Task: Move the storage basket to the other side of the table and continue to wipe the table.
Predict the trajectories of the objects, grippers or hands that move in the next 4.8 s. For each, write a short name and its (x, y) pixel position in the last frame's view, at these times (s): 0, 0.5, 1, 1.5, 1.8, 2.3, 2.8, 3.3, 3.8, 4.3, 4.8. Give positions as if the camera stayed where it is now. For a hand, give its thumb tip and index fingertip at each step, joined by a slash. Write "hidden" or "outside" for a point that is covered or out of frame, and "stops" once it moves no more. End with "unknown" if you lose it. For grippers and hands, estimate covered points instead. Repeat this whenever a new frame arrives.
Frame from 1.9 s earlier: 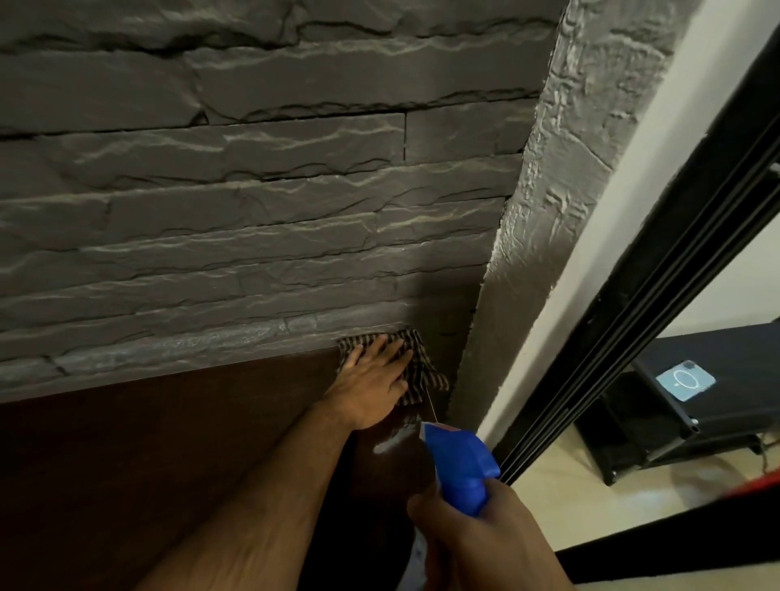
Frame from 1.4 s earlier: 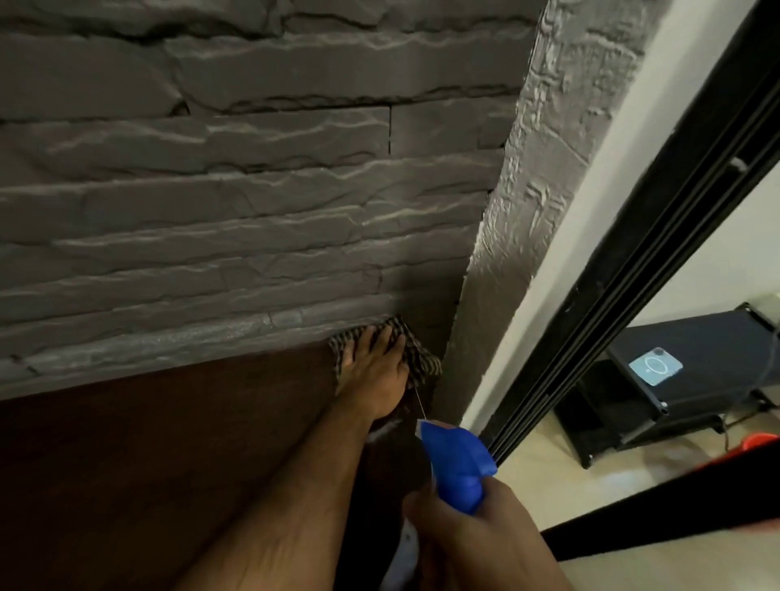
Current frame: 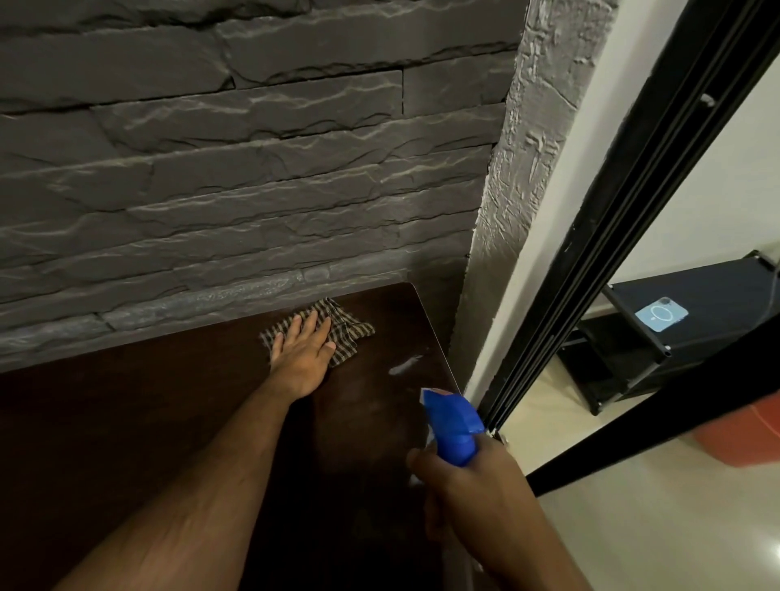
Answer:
checkered rag: (314, 334) (315, 335) (332, 334) (369, 328) (377, 354) (337, 357) (345, 345) (294, 364) (300, 383) (313, 483) (342, 548)
clear spray bottle with blue nozzle: (461, 524) (479, 514) (509, 513) (527, 516) (524, 532) (500, 561) outside outside outside outside outside
left hand: (330, 340)/(326, 316) (330, 339)/(324, 315) (354, 331)/(340, 308) (399, 339)/(392, 310) (388, 364)/(389, 334) (355, 358)/(354, 330) (354, 354)/(357, 326) (314, 374)/(314, 345) (321, 394)/(317, 362) (337, 523)/(341, 470) (365, 579)/(366, 514)
right hand: (408, 459)/(426, 453) (426, 441)/(437, 441) (452, 443)/(467, 446) (463, 450)/(475, 442) (462, 451)/(473, 448) (434, 465)/(446, 462) (425, 485)/(440, 480) (414, 537)/(428, 534) outside outside outside

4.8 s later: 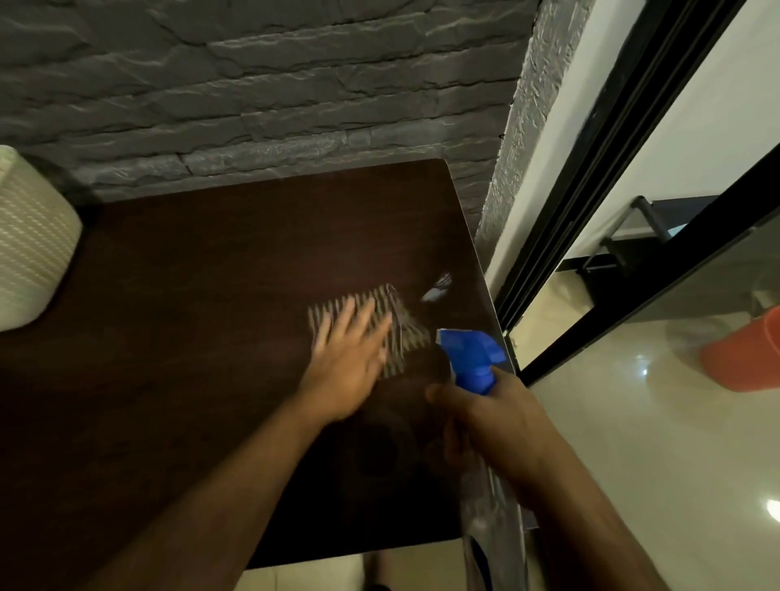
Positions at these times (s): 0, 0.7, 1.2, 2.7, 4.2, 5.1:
checkered rag: (366, 329) (314, 337) (311, 316) (363, 453) (338, 309) (394, 243)
clear spray bottle with blue nozzle: (487, 481) (507, 583) outside outside (550, 528) (496, 381)
left hand: (380, 348)/(385, 312) (329, 341)/(326, 308) (334, 329)/(329, 297) (382, 486)/(386, 433) (360, 315)/(351, 286) (419, 261)/(426, 238)
right hand: (429, 393)/(440, 394) (441, 483)/(454, 483) outside outside (489, 461)/(507, 452) (456, 317)/(468, 337)

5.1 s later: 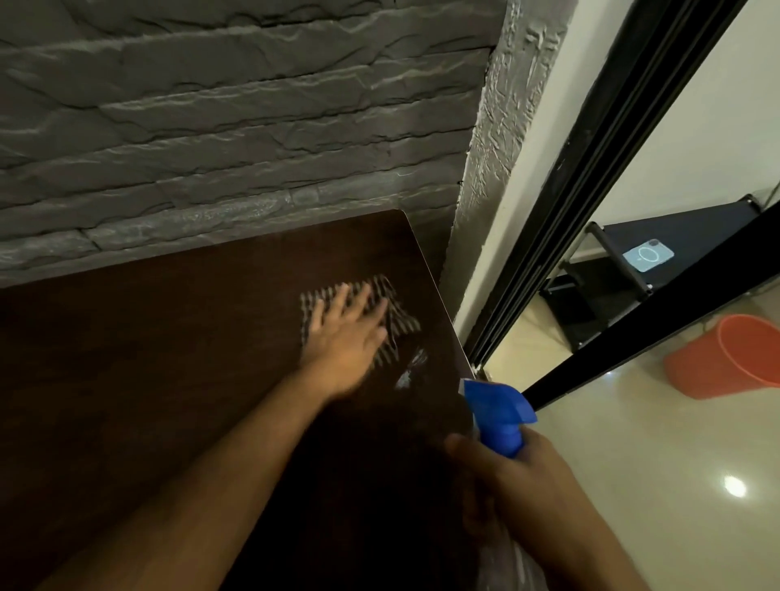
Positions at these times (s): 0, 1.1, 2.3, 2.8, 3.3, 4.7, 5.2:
checkered rag: (356, 319) (424, 437) (349, 497) (405, 470) outside outside outside
clear spray bottle with blue nozzle: (506, 530) outside outside outside outside outside outside
left hand: (387, 340)/(392, 308) (432, 466)/(450, 424) (371, 504)/(365, 449) (434, 479)/(433, 430) outside/(421, 542) outside outside
right hand: (445, 442)/(461, 458) (485, 500)/(494, 506) outside outside outside outside outside

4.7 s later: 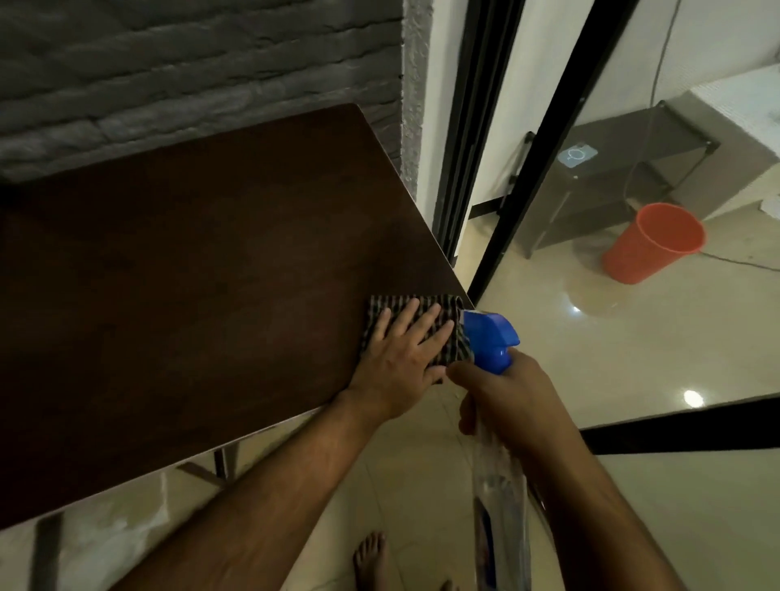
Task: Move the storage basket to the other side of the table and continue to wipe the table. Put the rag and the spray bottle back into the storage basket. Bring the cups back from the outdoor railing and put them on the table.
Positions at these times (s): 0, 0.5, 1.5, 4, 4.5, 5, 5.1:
checkered rag: (418, 331) (304, 405) outside hidden hidden outside outside
clear spray bottle with blue nozzle: (498, 465) (459, 464) (128, 302) hidden hidden hidden hidden
left hand: (438, 365)/(445, 319) (291, 442)/(317, 398) outside unknown
right hand: (451, 369)/(461, 374) (386, 384)/(406, 370) outside unknown

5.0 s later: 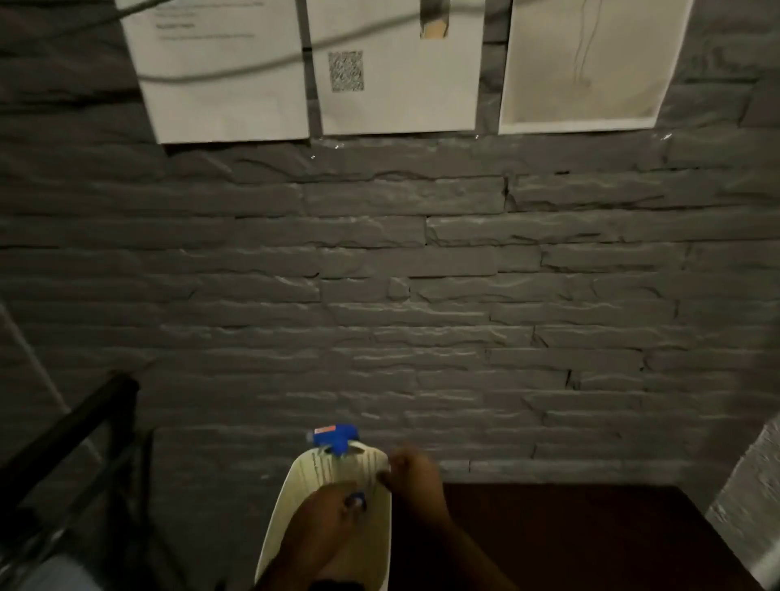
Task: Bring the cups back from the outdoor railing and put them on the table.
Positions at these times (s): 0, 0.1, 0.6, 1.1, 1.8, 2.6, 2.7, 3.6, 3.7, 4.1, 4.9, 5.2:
clear drinking glass: hidden hidden hidden hidden hidden hidden hidden outside outside (526, 521) (519, 488) (511, 489)
clear drinking glass: hidden hidden hidden hidden hidden hidden hidden outside outside (611, 540) (576, 494) (577, 492)

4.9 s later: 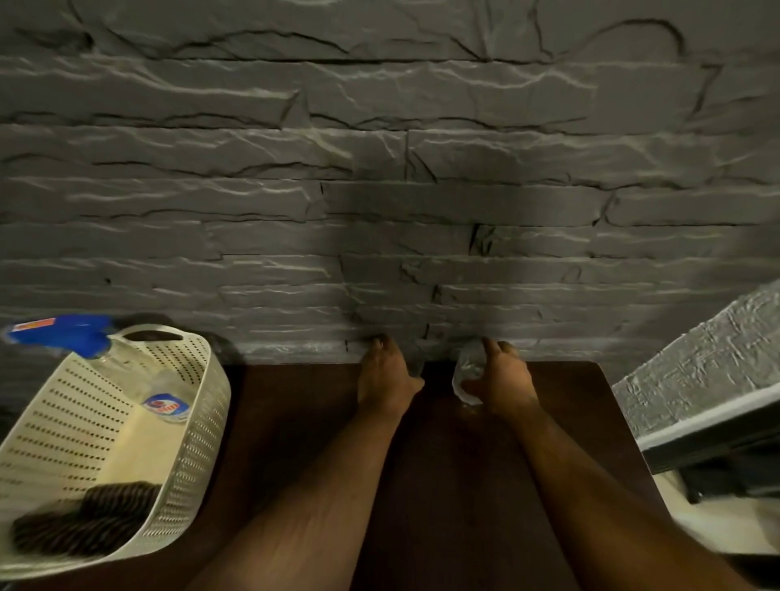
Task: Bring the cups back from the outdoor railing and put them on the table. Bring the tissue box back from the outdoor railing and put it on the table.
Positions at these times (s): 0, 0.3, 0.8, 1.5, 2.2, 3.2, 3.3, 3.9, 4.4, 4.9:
brown tissue holder with white tissues: outside outside outside outside outside outside outside (578, 464) (571, 406) (548, 369)
left hand: (425, 381)/(383, 333) (419, 404)/(368, 344) outside unknown
right hand: (461, 386)/(485, 339) (466, 401)/(495, 342) outside/(354, 548) unknown

